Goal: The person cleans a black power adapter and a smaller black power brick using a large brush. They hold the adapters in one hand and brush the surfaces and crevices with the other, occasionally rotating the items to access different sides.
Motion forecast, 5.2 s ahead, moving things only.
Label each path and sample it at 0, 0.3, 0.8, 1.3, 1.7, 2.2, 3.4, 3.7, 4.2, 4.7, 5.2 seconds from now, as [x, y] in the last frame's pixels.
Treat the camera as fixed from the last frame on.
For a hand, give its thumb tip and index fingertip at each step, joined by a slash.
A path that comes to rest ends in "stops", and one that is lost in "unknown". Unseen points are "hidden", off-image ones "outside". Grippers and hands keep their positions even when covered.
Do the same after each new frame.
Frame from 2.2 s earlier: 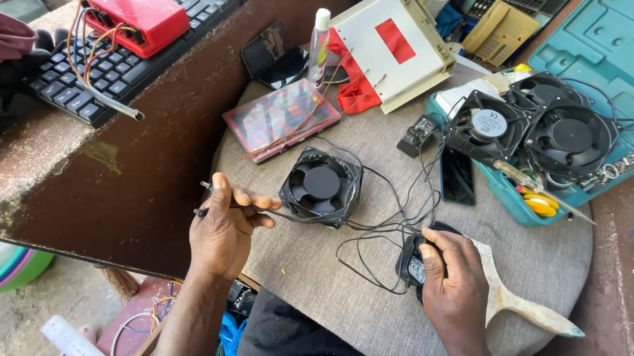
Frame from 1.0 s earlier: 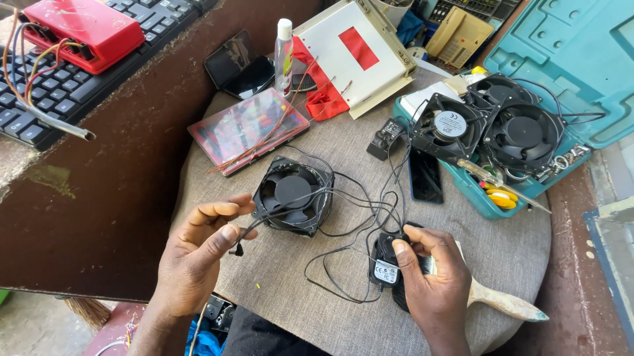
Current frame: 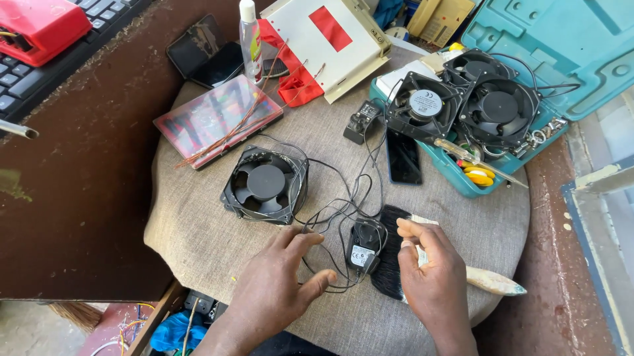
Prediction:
larger black power adapter: [363, 122] [363, 122] [363, 122] [363, 122] [363, 122] [363, 122] [363, 122] [363, 122] [363, 122] [363, 122] [320, 90]
small black power brick with white label: [365, 247] [365, 246] [363, 250] [363, 249] [366, 249] [364, 246] [363, 253] [400, 244] [440, 200] [364, 212] [364, 212]
bundle of thin copper wires: [236, 131] [236, 131] [236, 131] [236, 131] [236, 131] [252, 100] [202, 120] stops
left hand: [336, 274]/[320, 238] [328, 284]/[329, 259] [320, 277]/[321, 242] [269, 221]/[269, 194] [259, 208]/[257, 203] [259, 119]/[244, 112] [311, 215]/[288, 167] [278, 203]/[274, 189] [155, 103]/[160, 97] [183, 176]/[198, 181] [198, 232]/[206, 238]
right hand: [410, 245]/[398, 223] [375, 245]/[384, 221] [355, 253]/[366, 222] [353, 243]/[361, 215] [355, 242]/[365, 216] [353, 241]/[363, 216] [342, 268]/[356, 213] [380, 255]/[398, 199] [415, 210]/[443, 157] [360, 150]/[364, 131] [317, 105]/[332, 62]

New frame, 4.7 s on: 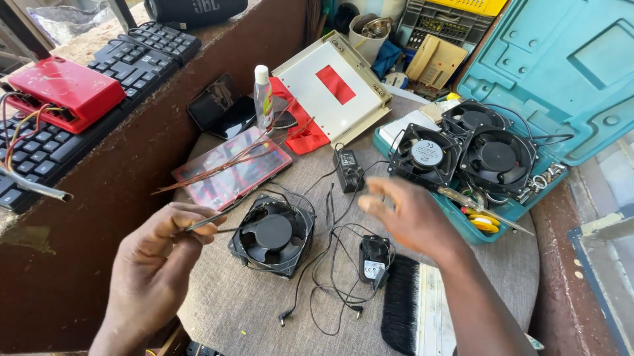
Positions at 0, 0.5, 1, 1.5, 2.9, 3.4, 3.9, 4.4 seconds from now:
large paint brush with black bristles: [434, 316] [434, 316] [434, 316] [434, 316] [441, 315] [452, 325] [350, 349] [342, 343]
larger black power adapter: [348, 170] [325, 142] [225, 339] outside [292, 329] [290, 324] [271, 330] [261, 308]
black detachable three-pin plug head: [352, 180] hidden hidden hidden [296, 313] [293, 305] hidden hidden
left hand: [199, 234]/[213, 239] [209, 285]/[217, 291] [144, 348]/[254, 279] [262, 330]/[295, 346] [263, 297]/[311, 278] [262, 294]/[309, 277] [258, 296]/[280, 271] [252, 314]/[268, 266]
right hand: [364, 201]/[367, 181] [322, 156]/[336, 117] outside/[216, 314] outside [418, 330]/[507, 314] [459, 343]/[465, 317] outside/[393, 345] outside/[400, 349]

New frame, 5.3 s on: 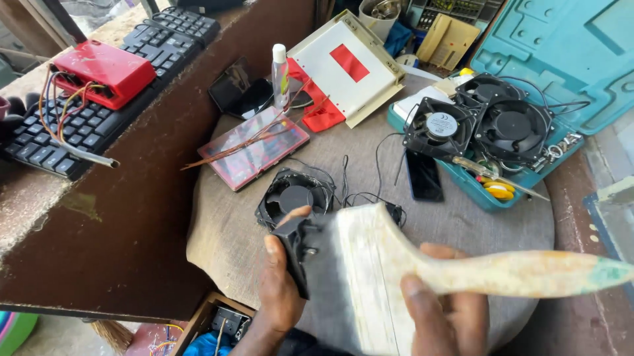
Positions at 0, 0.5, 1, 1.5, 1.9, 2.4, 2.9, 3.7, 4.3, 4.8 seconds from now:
large paint brush with black bristles: [386, 277] [397, 255] [405, 241] [430, 261] [445, 257] [420, 301] [409, 296] [478, 239] [383, 259] [433, 217]
larger black power adapter: [295, 257] [305, 256] [315, 272] [330, 268] [326, 236] [328, 242] [332, 249] [343, 259] [292, 223] [318, 263]
black detachable three-pin plug head: [307, 237] [308, 239] [317, 250] [341, 247] hidden hidden hidden hidden hidden [318, 241]
left hand: [264, 236]/[306, 209] [274, 231]/[319, 210] [292, 226]/[337, 223] [306, 229]/[336, 221] [328, 243]/[319, 208] [341, 268]/[318, 218] [346, 275]/[326, 223] [351, 273]/[332, 222] [276, 223]/[291, 199] [290, 218]/[333, 211]
right hand: [417, 287]/[428, 252] [423, 268]/[441, 238] [440, 247]/[456, 219] [454, 272]/[467, 239] [433, 291]/[458, 258] [434, 322]/[449, 294] [409, 326]/[422, 302] [436, 292]/[477, 275] [388, 312]/[412, 296] [442, 230]/[456, 210]

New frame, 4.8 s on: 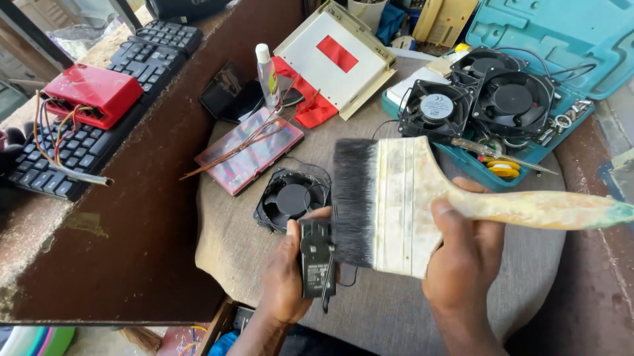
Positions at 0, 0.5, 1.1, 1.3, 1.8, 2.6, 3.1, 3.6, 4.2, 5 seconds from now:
large paint brush with black bristles: [416, 206] [396, 258] [393, 276] [392, 260] [464, 259] [419, 269] [477, 279] [477, 277] [469, 263] [468, 260]
larger black power adapter: [317, 259] [312, 220] [308, 251] [312, 252] [322, 240] [315, 247] [330, 241] [343, 248] [339, 255] [299, 237]
black detachable three-pin plug head: [316, 237] [318, 209] [309, 222] [312, 231] [327, 257] [295, 231] [324, 218] [335, 224] [347, 234] [294, 213]
left hand: [285, 217]/[329, 207] [280, 211]/[311, 187] [284, 213]/[324, 210] [295, 222]/[325, 204] [324, 255]/[332, 205] [276, 208]/[310, 199] [291, 219]/[316, 207] [328, 250]/[332, 212] [331, 257]/[332, 204] [289, 243]/[278, 193]
right hand: [437, 217]/[451, 194] [428, 269]/[447, 242] [427, 284]/[440, 253] [438, 273]/[458, 243] [494, 271]/[512, 242] [446, 274]/[454, 252] [502, 264]/[503, 255] [497, 262]/[494, 267] [469, 257]/[503, 268] [331, 299]/[335, 281]

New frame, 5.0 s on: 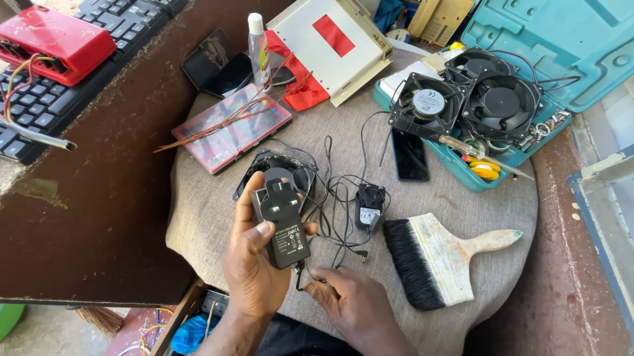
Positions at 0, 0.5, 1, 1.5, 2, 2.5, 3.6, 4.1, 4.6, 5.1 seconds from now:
large paint brush with black bristles: [444, 259] [444, 259] [445, 261] [448, 266] [443, 263] [488, 271] [336, 259] [381, 248] [446, 228] [444, 215]
larger black power adapter: [281, 225] [286, 218] [296, 220] [303, 225] [304, 227] [308, 225] [298, 225] [301, 217] [328, 249] [309, 236]
black detachable three-pin plug head: [278, 200] [282, 193] [299, 196] [317, 200] [317, 199] [322, 200] [301, 186] [305, 194] [311, 203] [316, 212]
left hand: [271, 231]/[263, 178] [272, 214]/[268, 171] [276, 212]/[278, 173] [297, 218]/[287, 177] [296, 221]/[291, 180] [300, 218]/[297, 178] [269, 203]/[278, 188] [299, 230]/[296, 200] [329, 257]/[320, 208] [283, 205]/[312, 185]
right hand: [308, 290]/[313, 273] [471, 264]/[493, 262] [444, 266]/[498, 253] [449, 266]/[503, 262] [442, 266]/[511, 250] [482, 260]/[502, 251] [347, 290]/[367, 258] [393, 274]/[429, 246] [411, 263]/[449, 237] [444, 235]/[457, 214]

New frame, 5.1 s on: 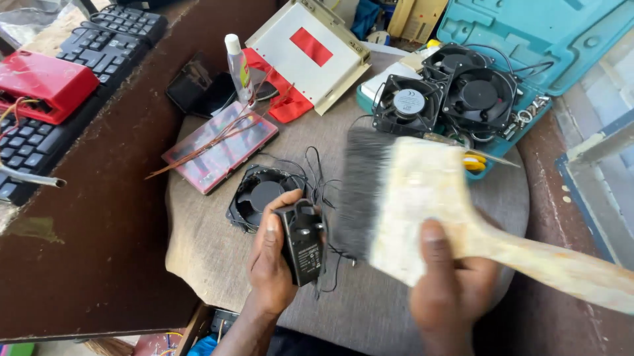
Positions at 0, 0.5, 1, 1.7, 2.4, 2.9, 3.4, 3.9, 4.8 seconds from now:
large paint brush with black bristles: [426, 210] [451, 258] [437, 252] stops
larger black power adapter: [300, 243] [314, 245] [277, 253] [265, 279] [337, 241] [328, 232] [324, 229] [327, 226] [323, 231]
small black power brick with white label: [361, 210] [361, 210] [361, 210] [332, 147] [317, 141] stops
black detachable three-pin plug head: [305, 220] [310, 221] [271, 229] [259, 254] [350, 226] [342, 230] [337, 230] [340, 221] [367, 210]
left hand: [271, 217]/[299, 194] [282, 219]/[311, 204] [242, 231]/[264, 207] [233, 251]/[263, 226] [327, 227]/[335, 206] [327, 244]/[321, 206] [324, 244]/[318, 206] [329, 239]/[311, 202] [317, 236]/[309, 200]
right hand: [429, 229]/[441, 207] [463, 240]/[486, 287] [342, 279]/[340, 261] [334, 175]/[333, 113] [350, 244]/[351, 213] [342, 236]/[346, 214] [336, 234]/[341, 214] [344, 235]/[348, 223] [384, 219]/[374, 214]

